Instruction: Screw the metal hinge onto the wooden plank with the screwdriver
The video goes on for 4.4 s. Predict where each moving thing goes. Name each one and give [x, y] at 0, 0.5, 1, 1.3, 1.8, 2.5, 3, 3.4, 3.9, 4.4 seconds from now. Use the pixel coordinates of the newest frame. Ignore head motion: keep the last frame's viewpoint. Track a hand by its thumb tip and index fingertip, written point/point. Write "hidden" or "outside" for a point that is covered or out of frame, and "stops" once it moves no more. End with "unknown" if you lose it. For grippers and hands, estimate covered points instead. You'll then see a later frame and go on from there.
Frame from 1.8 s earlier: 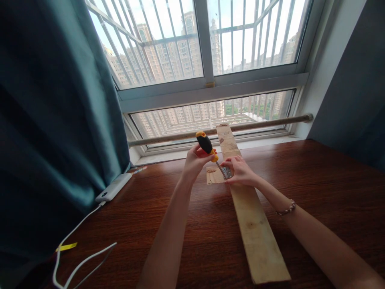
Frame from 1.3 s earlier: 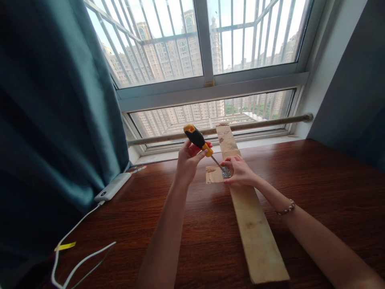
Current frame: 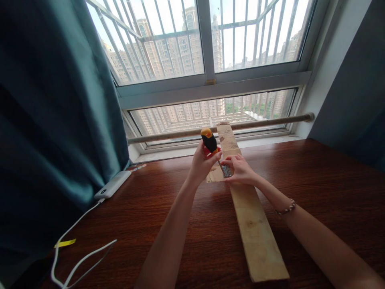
black and yellow screwdriver: [214, 150] [210, 151] [215, 150] [208, 151] [210, 150] [207, 150] stops
left hand: [223, 154]/[216, 143] [219, 152]/[212, 143] [223, 152]/[217, 146] [221, 151]/[214, 147] [218, 150]/[214, 146] [214, 149]/[207, 145] stops

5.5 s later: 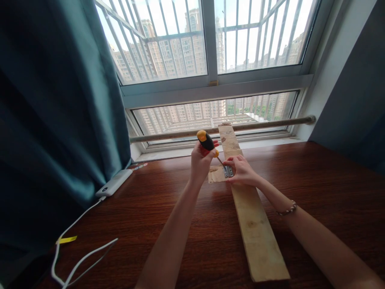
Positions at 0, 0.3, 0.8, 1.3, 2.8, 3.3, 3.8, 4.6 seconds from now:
black and yellow screwdriver: [212, 149] [193, 141] [199, 173] stops
left hand: [217, 148]/[213, 141] [196, 139]/[190, 132] [211, 165]/[206, 164] [214, 169]/[210, 168] [213, 168]/[209, 167] unknown
right hand: [227, 181]/[224, 163] [227, 181]/[224, 164] [227, 180]/[224, 164] [227, 184]/[224, 163] [235, 170]/[236, 168] [233, 172]/[234, 173] stops

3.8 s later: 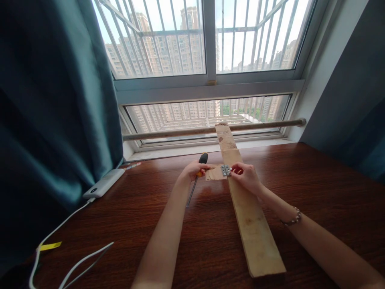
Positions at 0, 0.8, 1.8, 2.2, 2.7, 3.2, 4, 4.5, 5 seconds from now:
black and yellow screwdriver: [200, 173] [200, 173] [199, 173] [199, 173] [199, 173] [190, 151] [211, 153] stops
left hand: [211, 167]/[207, 167] [211, 167]/[208, 167] [211, 167]/[207, 166] [211, 167]/[207, 166] [212, 167]/[207, 166] [187, 137]/[189, 140] [216, 145]/[212, 142] [220, 147]/[214, 143] [222, 153]/[216, 154]
right hand: [230, 172]/[231, 172] [231, 171]/[233, 172] [231, 181]/[230, 151] [227, 180]/[224, 156] [226, 180]/[223, 160] stops

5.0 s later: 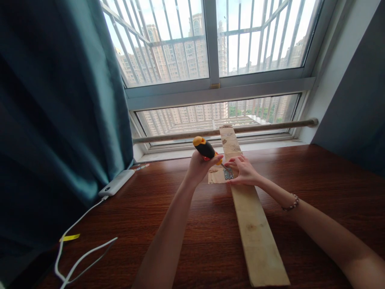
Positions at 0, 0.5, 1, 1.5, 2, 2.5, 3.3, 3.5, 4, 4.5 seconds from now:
black and yellow screwdriver: [212, 156] [210, 155] [213, 154] [214, 154] [219, 154] [227, 155] [217, 152] [217, 151] [234, 148] [226, 153]
left hand: [222, 156]/[216, 157] [216, 155]/[216, 154] [220, 156]/[211, 144] [225, 157]/[210, 144] [233, 164]/[223, 145] [237, 164]/[226, 152] [229, 154]/[222, 151] [232, 156]/[222, 152] [242, 158]/[238, 149] [230, 162]/[229, 150]

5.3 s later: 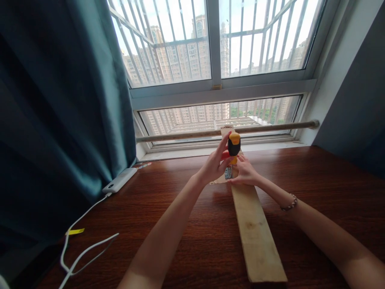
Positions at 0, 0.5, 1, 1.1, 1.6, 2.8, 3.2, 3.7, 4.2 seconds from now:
black and yellow screwdriver: [234, 151] [236, 156] [240, 157] [235, 154] [236, 148] [200, 188] [197, 189] [193, 193] [191, 191]
left hand: [236, 159]/[232, 136] [242, 167]/[235, 148] [249, 166]/[240, 153] [248, 160]/[238, 153] [242, 152]/[231, 139] [210, 178]/[206, 177] [209, 176]/[204, 176] stops

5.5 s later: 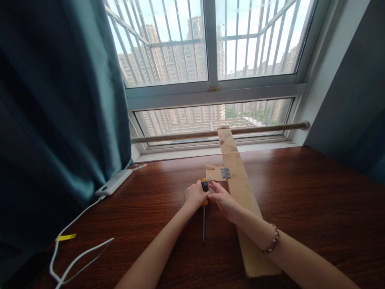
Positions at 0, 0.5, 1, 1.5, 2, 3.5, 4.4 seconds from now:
long wooden plank: [242, 196] [242, 196] [242, 196] [242, 196] [249, 200] [328, 182] [323, 182]
small wooden piece with metal hinge: [216, 173] [216, 173] [226, 168] [237, 172] [242, 173] [313, 161] [309, 160]
left hand: [209, 191]/[202, 187] [204, 175]/[208, 173] [221, 173]/[225, 164] [230, 192]/[218, 181] [251, 217]/[252, 204] [338, 206]/[325, 195] [208, 207]/[207, 208]
right hand: [209, 198]/[205, 182] [209, 197]/[205, 180] [238, 219]/[223, 214] [273, 222]/[265, 213] [268, 222]/[258, 211] [362, 208]/[344, 199] [317, 177]/[318, 162]

